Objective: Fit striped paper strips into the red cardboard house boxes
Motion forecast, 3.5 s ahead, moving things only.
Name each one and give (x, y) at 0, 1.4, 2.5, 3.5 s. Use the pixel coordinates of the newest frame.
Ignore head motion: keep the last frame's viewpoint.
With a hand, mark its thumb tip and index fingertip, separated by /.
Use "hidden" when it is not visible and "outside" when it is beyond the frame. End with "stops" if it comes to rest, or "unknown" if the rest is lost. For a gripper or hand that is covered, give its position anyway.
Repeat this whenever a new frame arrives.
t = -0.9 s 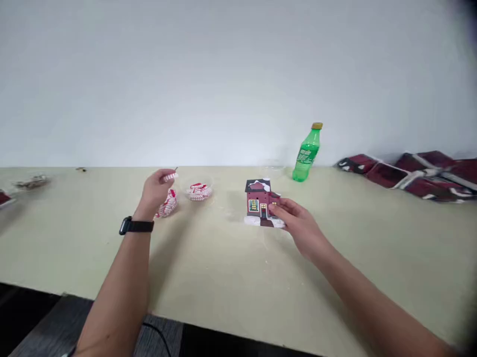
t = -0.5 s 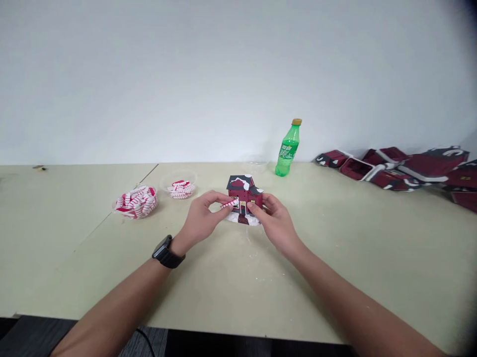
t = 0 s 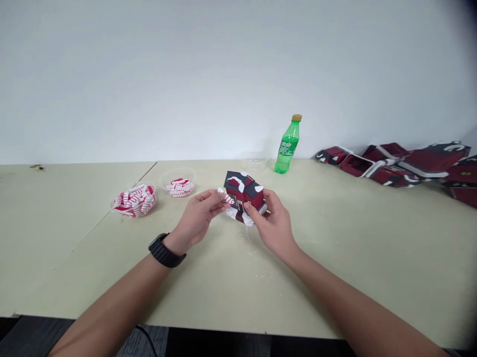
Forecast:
red cardboard house box: (244, 196) (245, 196) (240, 216) (240, 213)
red and white striped paper strip: (227, 197) (233, 199) (236, 215) (238, 212)
left hand: (227, 194)/(226, 198) (232, 197)/(228, 204) (242, 212)/(236, 201) (241, 208)/(236, 199)
right hand: (246, 203)/(251, 195) (245, 206)/(254, 200) (237, 215)/(243, 209) (241, 216)/(243, 203)

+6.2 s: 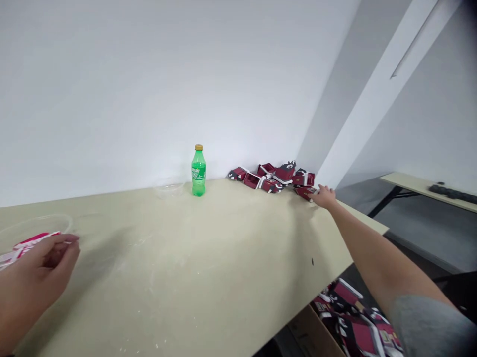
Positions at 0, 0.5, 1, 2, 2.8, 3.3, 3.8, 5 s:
red cardboard house box: (306, 192) (293, 197) (269, 205) (145, 260) (148, 254) (154, 248) (148, 252) (146, 253)
red and white striped paper strip: hidden hidden hidden hidden outside (128, 263) (129, 268) (132, 265)

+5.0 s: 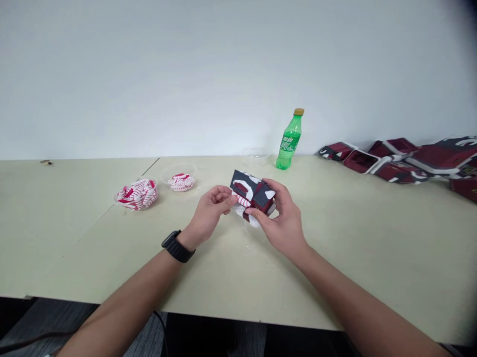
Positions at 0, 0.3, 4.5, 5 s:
red cardboard house box: hidden hidden outside (405, 196)
left hand: (239, 195)/(233, 195) (243, 199)/(246, 187) (211, 186)/(210, 182) (208, 183)/(208, 184)

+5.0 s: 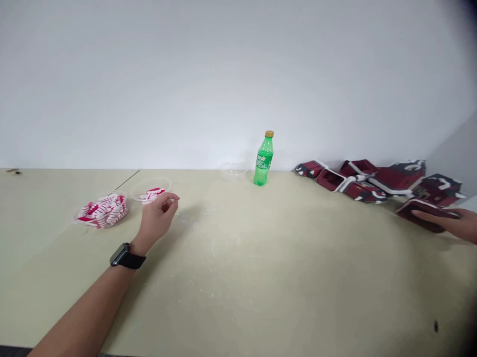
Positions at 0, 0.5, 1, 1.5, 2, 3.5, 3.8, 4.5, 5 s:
red cardboard house box: (366, 227) (286, 236) (197, 246) (162, 249) (187, 231) (210, 223) (211, 222) (206, 222) (202, 227)
left hand: (177, 202)/(178, 203) (187, 208)/(188, 207) (206, 227)/(217, 216) (191, 221)/(195, 199) (116, 203)/(111, 203) (207, 222)/(209, 218) (204, 215)/(205, 220) (206, 219)/(207, 221) (205, 219)/(203, 200)

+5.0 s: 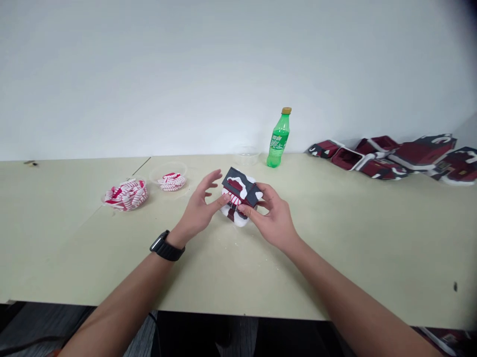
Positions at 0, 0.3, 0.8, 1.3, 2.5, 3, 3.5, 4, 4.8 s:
red cardboard house box: (241, 195) (236, 208) (195, 242) (30, 232) hidden (4, 188) hidden hidden hidden
red and white striped paper strip: (233, 197) (234, 207) (206, 238) hidden hidden hidden hidden hidden hidden
red cardboard house box: (383, 170) (383, 170) (383, 170) (383, 170) (383, 170) (383, 170) (383, 170) (374, 166) (334, 188)
left hand: (231, 195)/(224, 178) (236, 206)/(235, 188) (210, 234)/(195, 213) (46, 224)/(18, 236) unknown
right hand: (238, 205)/(246, 189) (236, 211)/(242, 198) (231, 227)/(227, 209) (244, 211)/(233, 213) (236, 217)/(230, 224) (257, 185)/(241, 185) (348, 161)/(348, 154) (378, 167)/(385, 161) (357, 200)/(335, 168)

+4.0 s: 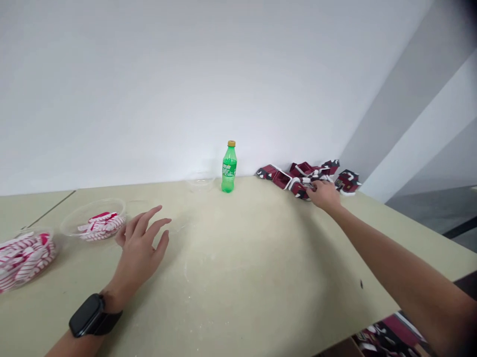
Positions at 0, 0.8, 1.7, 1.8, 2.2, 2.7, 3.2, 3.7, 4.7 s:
red cardboard house box: (303, 188) (278, 213) (265, 245) (265, 246) (238, 244) (181, 248) (194, 238) (188, 242) (194, 241)
left hand: (165, 231)/(171, 224) (165, 232)/(171, 228) (168, 236)/(175, 231) (169, 237)/(175, 231) (188, 249)/(188, 230) (184, 255)/(192, 237) (98, 213)/(107, 209) (108, 216)/(105, 219) (190, 254)/(190, 254)
right hand: (305, 189)/(309, 184) (295, 222)/(276, 194) (271, 252)/(263, 207) (270, 251)/(261, 206) (248, 267)/(235, 210) (192, 258)/(215, 197) (202, 238)/(209, 223) (196, 244)/(202, 228) (196, 245)/(203, 232)

